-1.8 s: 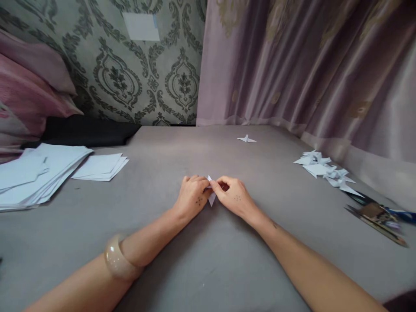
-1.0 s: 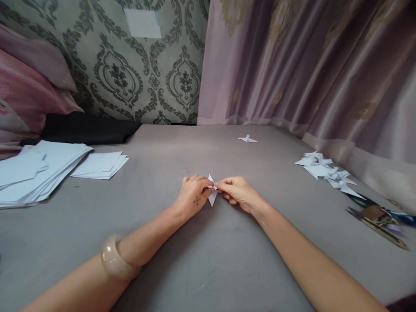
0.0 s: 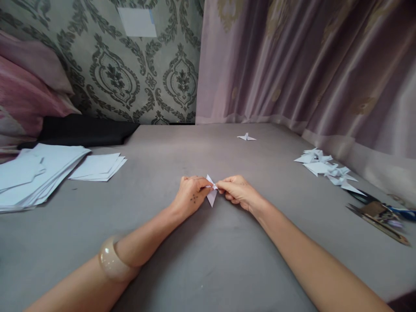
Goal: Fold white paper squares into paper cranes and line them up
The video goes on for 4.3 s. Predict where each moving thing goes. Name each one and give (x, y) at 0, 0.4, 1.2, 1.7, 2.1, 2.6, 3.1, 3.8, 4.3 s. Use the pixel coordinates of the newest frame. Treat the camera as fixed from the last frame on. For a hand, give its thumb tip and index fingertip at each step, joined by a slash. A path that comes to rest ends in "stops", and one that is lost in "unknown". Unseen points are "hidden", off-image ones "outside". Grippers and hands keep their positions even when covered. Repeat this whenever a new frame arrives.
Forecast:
white paper crane: (212, 191) (212, 190) (212, 191) (212, 191) (212, 191) (211, 188) (200, 180) (203, 181) (203, 183)
left hand: (211, 187)/(215, 191) (209, 187)/(214, 190) (212, 186)/(215, 189) (211, 186)/(214, 189) (213, 187)/(215, 189) (210, 182)/(213, 184) (199, 182)/(194, 175) (195, 179)/(197, 176) (192, 180)/(200, 176)
right hand: (215, 187)/(221, 191) (220, 189)/(217, 185) (221, 188)/(214, 186) (221, 188)/(215, 188) (221, 188)/(216, 189) (221, 184)/(216, 184) (225, 183)/(220, 182) (225, 185)/(218, 184) (223, 187)/(217, 186)

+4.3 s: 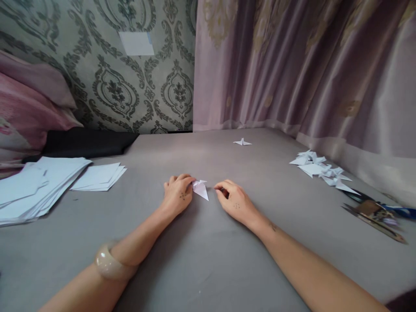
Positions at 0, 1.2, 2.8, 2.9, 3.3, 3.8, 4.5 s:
white paper crane: (200, 188) (209, 190) hidden hidden (224, 142) stops
left hand: (190, 187)/(197, 182) (194, 183)/(198, 183) (196, 183)/(200, 185) (196, 183)/(200, 185) (194, 183)/(198, 183) (184, 187)/(186, 182) (102, 174)/(96, 165)

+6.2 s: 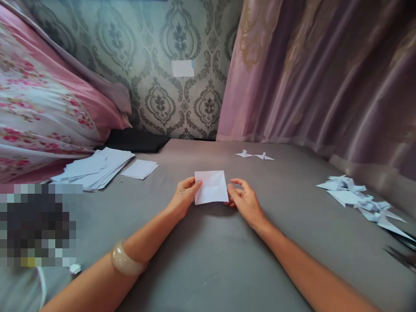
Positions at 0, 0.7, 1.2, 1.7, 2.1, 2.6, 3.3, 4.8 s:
white paper square: (211, 187) (216, 191) (216, 193) (214, 198) (216, 198) (219, 197) (218, 196) (219, 189)
left hand: (206, 183)/(207, 183) (206, 184)/(206, 188) (206, 195)/(207, 197) (204, 196)/(198, 204) (205, 199)/(212, 196) (215, 202)/(216, 204) (218, 198)/(216, 201) (218, 189)/(218, 189)
right hand: (230, 185)/(229, 182) (230, 200)/(222, 193) (226, 198)/(225, 204) (225, 197)/(232, 206) (228, 198)/(229, 199) (229, 205)/(220, 197) (224, 194)/(220, 196) (221, 190)/(222, 195)

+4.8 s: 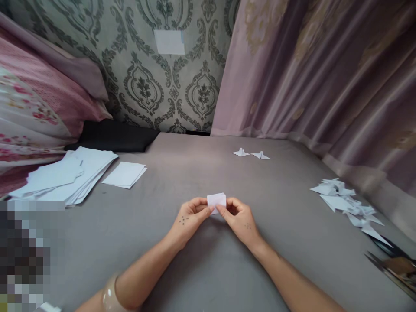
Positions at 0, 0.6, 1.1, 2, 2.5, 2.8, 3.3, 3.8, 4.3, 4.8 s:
left hand: (215, 208)/(216, 204) (207, 202)/(207, 210) (208, 220)/(213, 213) (207, 209)/(206, 212) (206, 208)/(203, 212) (209, 214)/(213, 213) (202, 226)/(205, 225) (200, 217)/(202, 222) (210, 213)/(212, 210) (205, 208)/(214, 207)
right hand: (218, 206)/(219, 209) (218, 207)/(213, 206) (222, 209)/(215, 211) (222, 208)/(219, 212) (220, 206)/(222, 210) (220, 208)/(217, 207) (226, 218)/(212, 209) (236, 218)/(223, 216) (230, 206)/(222, 201) (229, 200)/(221, 201)

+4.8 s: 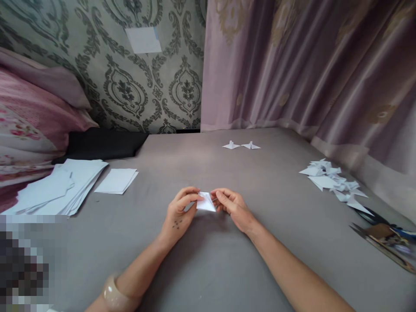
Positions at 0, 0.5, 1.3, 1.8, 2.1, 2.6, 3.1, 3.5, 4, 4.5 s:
white paper square: (205, 202) (207, 204) (210, 206) (209, 202) (211, 202) (201, 205) (202, 202) (200, 200) (196, 196) (197, 192)
left hand: (195, 202)/(203, 201) (196, 204)/(205, 203) (204, 200)/(212, 197) (201, 197)/(210, 195) (205, 204)/(210, 194) (205, 203)/(207, 198) (200, 197)/(196, 191) (194, 194)/(190, 189) (190, 198)/(183, 185) (201, 209)/(203, 197)
right hand: (217, 192)/(211, 194) (214, 196)/(210, 198) (207, 200)/(211, 198) (213, 195)/(214, 190) (214, 194)/(216, 189) (209, 199)/(209, 197) (211, 198)/(211, 196) (215, 198)/(209, 194) (215, 205)/(202, 196) (210, 207)/(204, 197)

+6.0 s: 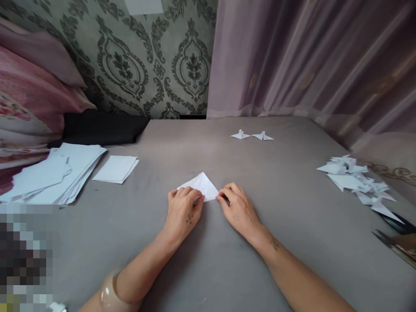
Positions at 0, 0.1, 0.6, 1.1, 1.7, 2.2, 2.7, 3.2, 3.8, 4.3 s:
left hand: (202, 197)/(202, 200) (201, 196)/(202, 199) (201, 197)/(201, 199) (197, 204)/(200, 194) (197, 200)/(204, 192) (192, 199)/(200, 197) (204, 198)/(206, 196) (203, 204)/(215, 202) (202, 205)/(223, 197) (198, 199)/(208, 192)
right hand: (219, 197)/(218, 198) (219, 196)/(218, 198) (229, 194)/(221, 192) (224, 206)/(213, 204) (224, 208)/(211, 201) (223, 208)/(210, 199) (226, 209)/(212, 205) (237, 203)/(220, 202) (236, 200)/(223, 200) (215, 195)/(214, 195)

